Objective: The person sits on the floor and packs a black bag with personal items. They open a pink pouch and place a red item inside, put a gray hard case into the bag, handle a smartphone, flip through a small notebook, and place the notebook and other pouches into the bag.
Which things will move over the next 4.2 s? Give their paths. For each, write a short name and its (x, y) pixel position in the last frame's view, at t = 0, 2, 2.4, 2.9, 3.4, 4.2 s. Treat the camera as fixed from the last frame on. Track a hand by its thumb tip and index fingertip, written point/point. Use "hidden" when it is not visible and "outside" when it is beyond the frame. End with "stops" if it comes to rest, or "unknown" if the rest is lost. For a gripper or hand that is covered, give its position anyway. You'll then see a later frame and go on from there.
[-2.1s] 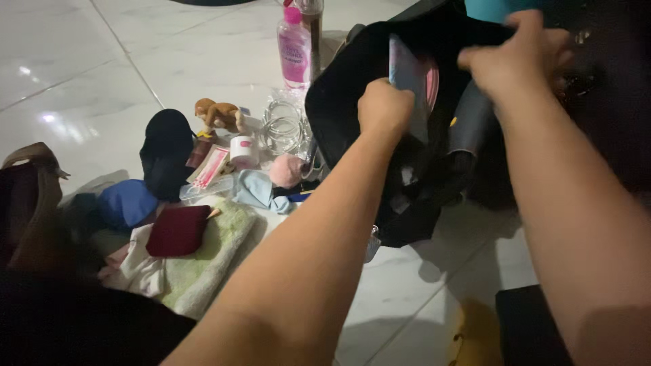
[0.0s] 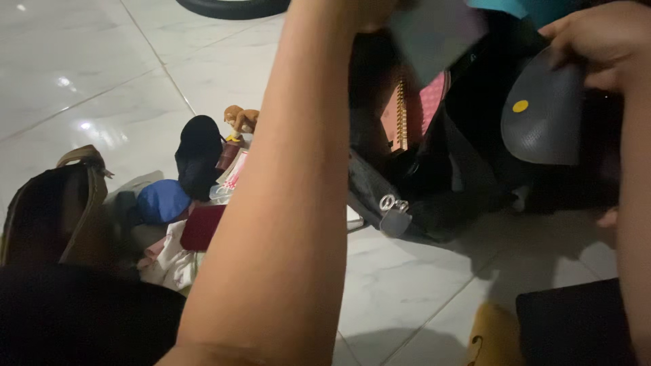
black bag: (448, 142) (440, 157) (441, 158) (421, 180) stops
light blue cloth: hidden hidden (272, 182) (286, 154) (343, 105) (389, 78)
right hand: (555, 55)/(548, 30) (570, 64)/(564, 72) (555, 22)/(541, 31) (459, 15)/(453, 29) (355, 67)/(344, 65) (461, 11)/(433, 15)

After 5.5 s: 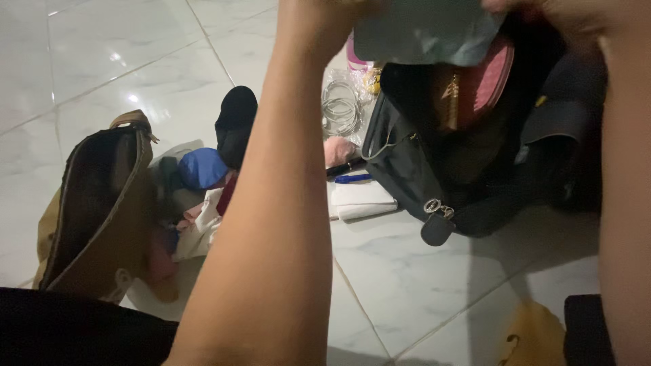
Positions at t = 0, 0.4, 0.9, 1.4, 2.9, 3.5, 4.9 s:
light blue cloth: (427, 30) (453, 48) (444, 49) (446, 50) (379, 71) (377, 38) hidden
gray hard zip case: hidden hidden hidden hidden (522, 7) outside (386, 89)
left hand: outside (386, 5)/(403, 28) (384, 45)/(401, 36) (441, 70)/(429, 64) (379, 69)/(366, 72) outside (338, 89)/(335, 87)
right hand: outside outside (497, 18)/(499, 15) (497, 15)/(486, 15) outside/(539, 3) outside (393, 89)/(380, 96)

